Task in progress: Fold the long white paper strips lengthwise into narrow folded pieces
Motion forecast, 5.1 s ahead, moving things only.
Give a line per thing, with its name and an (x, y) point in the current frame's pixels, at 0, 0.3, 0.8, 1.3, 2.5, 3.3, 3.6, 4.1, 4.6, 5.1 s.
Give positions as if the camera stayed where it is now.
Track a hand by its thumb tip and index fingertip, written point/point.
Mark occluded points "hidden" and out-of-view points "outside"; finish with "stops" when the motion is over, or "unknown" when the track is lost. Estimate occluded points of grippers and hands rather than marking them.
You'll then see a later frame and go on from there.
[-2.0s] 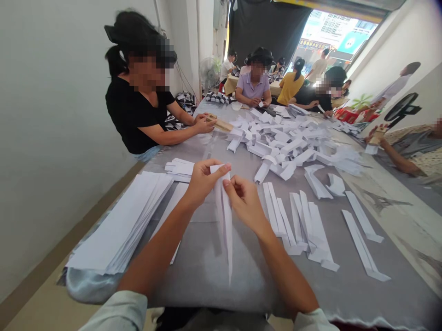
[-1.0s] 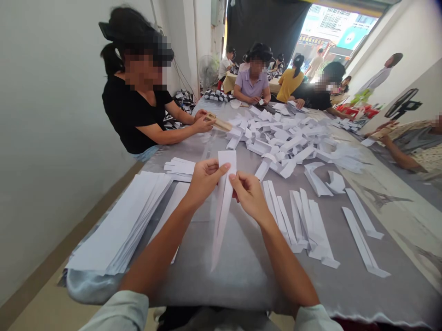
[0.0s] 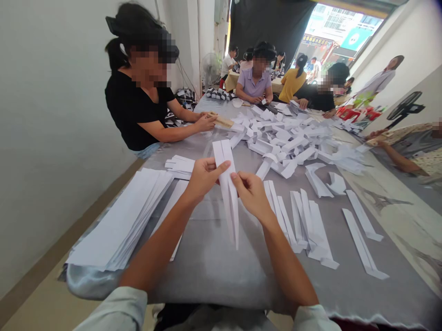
folded white paper strip: (227, 187) (228, 185) (227, 181) (225, 176) (219, 163) (226, 180) (222, 182) (218, 179) (219, 177) (215, 176)
left hand: (234, 162)/(231, 168) (235, 165)/(234, 174) (235, 165)/(232, 171) (234, 164)/(231, 167) (232, 168)/(228, 167) (237, 170)/(234, 177) (234, 167)/(231, 174) (231, 163)/(228, 170) stops
right hand: (233, 172)/(242, 190) (234, 171)/(241, 189) (233, 173)/(243, 191) (232, 179)/(242, 194) (226, 192)/(231, 202) (231, 175)/(232, 191) (224, 183)/(229, 198) (221, 197)/(227, 208) (220, 189)/(225, 204) (216, 195)/(224, 206)

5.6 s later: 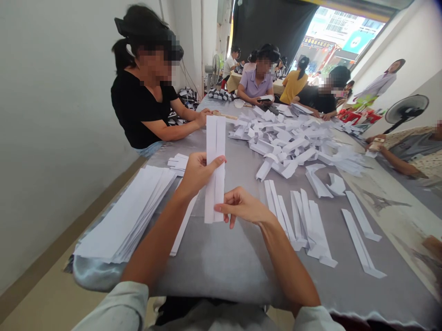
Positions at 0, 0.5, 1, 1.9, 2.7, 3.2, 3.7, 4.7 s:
folded white paper strip: (215, 170) (220, 174) (218, 177) (230, 180) (239, 221) stops
left hand: (229, 156)/(225, 165) (232, 156)/(227, 161) (225, 151)/(219, 162) (239, 179)/(244, 177) (221, 225)/(239, 210) (221, 218)/(238, 211) (235, 219)/(240, 208) (236, 182)/(238, 182)
right hand: (215, 212)/(219, 217) (222, 225)/(224, 221) (217, 228)/(220, 220) (243, 181)/(241, 170) (246, 227)/(234, 217) (237, 228)/(231, 220) (231, 267)/(228, 254) (228, 269)/(226, 252)

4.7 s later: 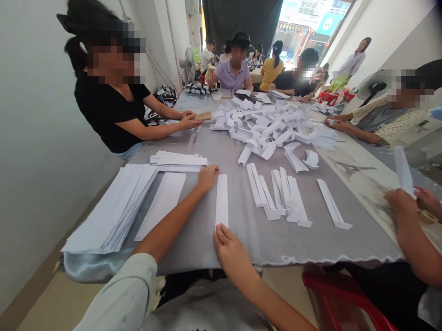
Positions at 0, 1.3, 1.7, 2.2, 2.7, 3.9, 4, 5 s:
folded white paper strip: (222, 202) (221, 203) (222, 205) (220, 211) (215, 206) (215, 173) (216, 178) (220, 171)
left hand: (218, 171)/(220, 171) (229, 174)/(226, 165) (228, 173)/(225, 165) (215, 175)/(224, 171) (205, 186)/(205, 187) (210, 197)/(214, 187) (211, 198)/(215, 185) (212, 194)/(212, 192)
right hand: (216, 247)/(213, 233) (222, 237)/(213, 224) (228, 246)/(219, 226) (219, 265)/(214, 241) (231, 234)/(221, 226) (216, 199)/(218, 183) (216, 198)/(218, 185) (217, 195)/(218, 196)

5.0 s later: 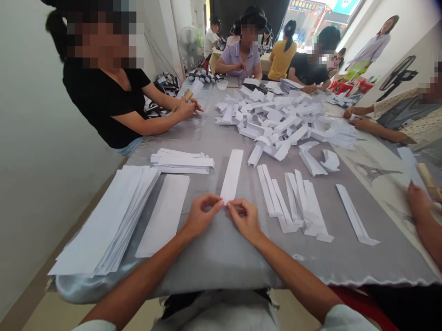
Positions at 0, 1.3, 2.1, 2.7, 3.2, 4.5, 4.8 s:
folded white paper strip: (231, 176) (227, 181) (269, 184) (266, 189) (269, 190) hidden (279, 194)
wide white paper strip: (165, 212) (165, 212) (165, 212) (165, 212) (165, 212) (183, 190) (222, 158)
left hand: (223, 203)/(221, 200) (226, 204)/(224, 205) (178, 211)/(173, 201) (175, 217)/(171, 207) (176, 218)/(172, 208) (186, 202)/(181, 185) (225, 177)/(210, 153)
right hand: (228, 205)/(228, 205) (225, 206)/(225, 206) (273, 207)/(277, 197) (273, 204)/(275, 194) (280, 209)/(281, 198) (259, 190)/(261, 179) (217, 164)/(224, 158)

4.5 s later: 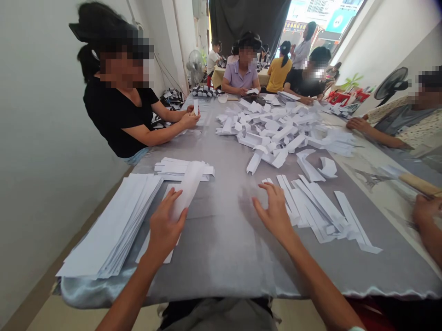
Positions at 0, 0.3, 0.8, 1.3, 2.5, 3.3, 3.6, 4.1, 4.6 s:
wide white paper strip: (184, 196) (221, 165) (225, 170) (226, 174) (222, 177) (206, 166) (207, 168) (201, 154) (205, 156)
left hand: (187, 207)/(183, 191) (223, 183)/(210, 161) (231, 178)/(217, 155) (226, 180)/(230, 165) (216, 156)/(220, 165) (190, 146)/(197, 157) (188, 149)/(188, 151) (187, 144)/(210, 150) (197, 144)/(218, 149)
right hand: (256, 196)/(258, 186) (216, 172)/(223, 166) (222, 168)/(227, 161) (221, 177)/(226, 172) (229, 161)/(231, 171) (215, 184)/(209, 180) (213, 188)/(205, 169) (208, 183)/(200, 168) (204, 177)/(204, 166)

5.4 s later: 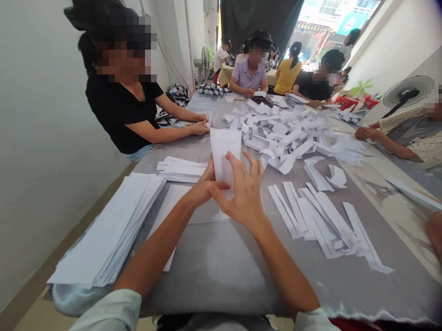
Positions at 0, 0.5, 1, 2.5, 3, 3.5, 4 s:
wide white paper strip: (224, 165) (227, 182) (236, 184) (219, 210) (221, 213) (222, 216) (221, 217)
left hand: (232, 185)/(229, 153) (239, 191)/(236, 163) (248, 205)/(245, 163) (230, 167)/(230, 166) (233, 169)/(232, 170) stops
right hand: (211, 184)/(222, 152) (237, 167)/(256, 145) (251, 156)/(248, 164) (227, 175)/(230, 171) (233, 173)/(234, 177) stops

